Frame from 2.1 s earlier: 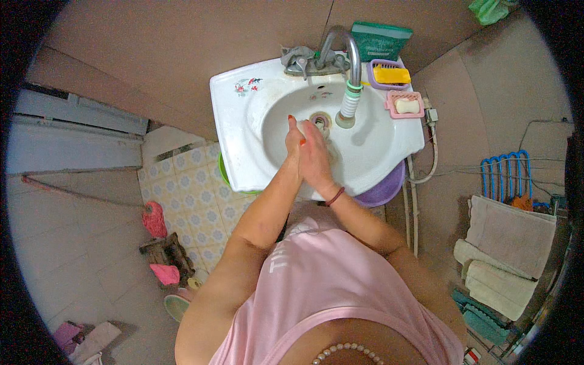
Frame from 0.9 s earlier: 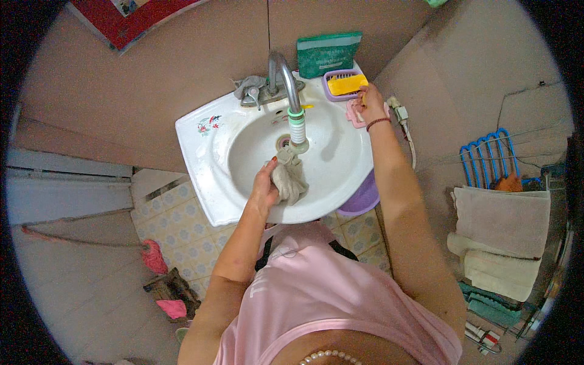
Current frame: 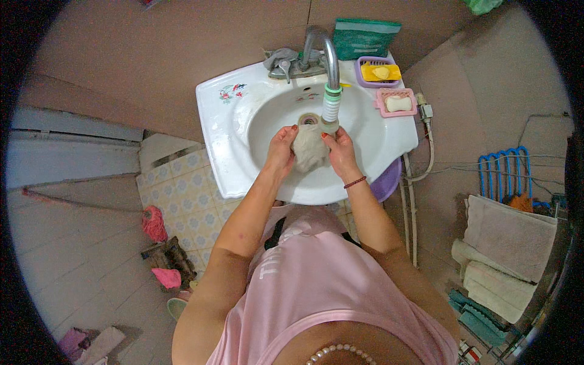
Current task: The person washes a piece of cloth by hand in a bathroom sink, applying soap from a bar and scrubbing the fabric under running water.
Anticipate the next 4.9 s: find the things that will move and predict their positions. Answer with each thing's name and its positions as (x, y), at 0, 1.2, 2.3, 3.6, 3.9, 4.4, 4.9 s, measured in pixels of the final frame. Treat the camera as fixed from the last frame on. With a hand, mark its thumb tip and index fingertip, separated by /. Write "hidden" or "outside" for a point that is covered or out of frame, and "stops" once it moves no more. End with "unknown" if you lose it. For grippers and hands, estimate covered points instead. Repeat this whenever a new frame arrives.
grey-beige cloth: (310, 146) (318, 152) (320, 143) (302, 147) (299, 152) (289, 145) (299, 148)
left hand: (294, 128)/(300, 128) (310, 122)/(320, 130) (304, 141)/(303, 140) (281, 132)/(292, 134) (305, 127)/(309, 128) (301, 129)/(307, 128) (294, 134)/(292, 136)
right hand: (324, 134)/(322, 129) (322, 129)/(324, 128) (343, 130)/(341, 134) (282, 158)/(285, 140) (293, 136)/(296, 129) (293, 136)/(300, 129) (310, 150)/(305, 145)

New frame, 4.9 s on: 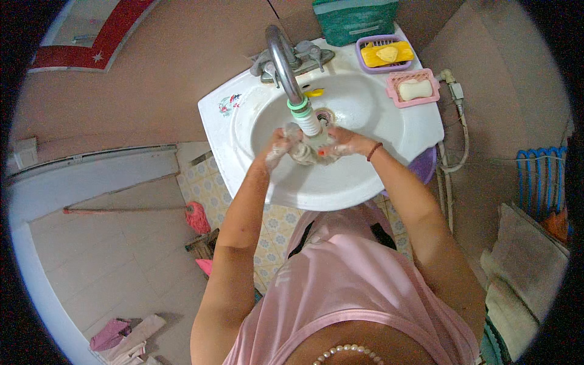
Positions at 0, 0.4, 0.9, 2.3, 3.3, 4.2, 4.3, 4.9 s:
grey-beige cloth: (309, 149) (317, 134) (335, 131) (330, 138) (333, 127) (316, 131) (323, 140) (317, 140)
left hand: (302, 136)/(302, 137) (282, 133)/(282, 126) (312, 123)/(311, 117) (324, 123)/(339, 124) (300, 127)/(312, 124) (318, 127)/(329, 126) (318, 130)/(327, 129) (292, 120)/(307, 116)
right hand: (321, 151)/(319, 143) (360, 128)/(353, 119) (355, 111)/(354, 113) (336, 118)/(341, 116) (352, 122)/(345, 116) (316, 125)/(321, 125) (324, 120)/(330, 122) (314, 140)/(313, 129)

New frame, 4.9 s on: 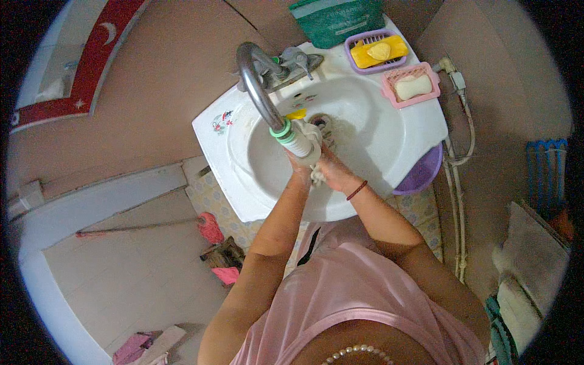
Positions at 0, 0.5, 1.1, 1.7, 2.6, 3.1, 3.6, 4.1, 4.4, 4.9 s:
grey-beige cloth: (313, 151) (298, 143) (310, 152) (327, 147) (322, 145) (315, 148) (316, 151) (311, 148) (316, 147) (316, 144)
left hand: (286, 133)/(301, 126) (297, 136)/(320, 134) (314, 139)/(325, 133) (310, 133)/(321, 132) (313, 133)/(327, 130) (313, 138)/(322, 135) (297, 132)/(315, 128) (314, 134)/(324, 134) (307, 132)/(322, 127) (301, 140)/(316, 135)
right hand: (309, 151)/(308, 139) (301, 167)/(301, 150) (320, 144)/(323, 135) (328, 146)/(330, 139) (316, 145)/(325, 140) (329, 136)/(336, 126) (324, 168)/(312, 144) (303, 176)/(307, 167) (305, 138)/(311, 138) (298, 165)/(304, 163)

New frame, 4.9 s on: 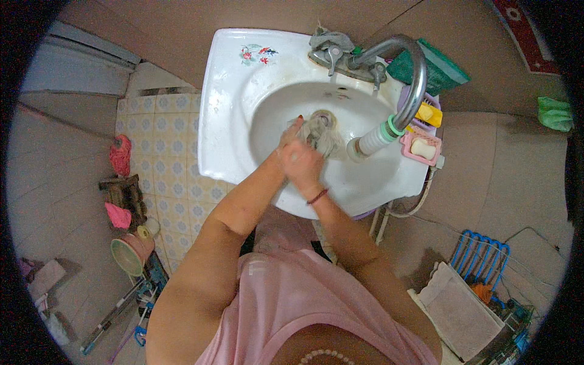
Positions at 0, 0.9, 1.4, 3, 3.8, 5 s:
grey-beige cloth: (319, 137) (322, 125) (318, 143) (323, 137) stops
left hand: (307, 124)/(322, 128) (314, 119)/(333, 126) (311, 127)/(323, 129) (305, 122)/(315, 125) (291, 122)/(308, 130) (315, 128)/(320, 123)
right hand: (291, 145)/(297, 146) (323, 147)/(322, 135) (315, 130)/(317, 133) (293, 154)/(301, 154) (287, 148)/(297, 147) (358, 131)/(344, 121)

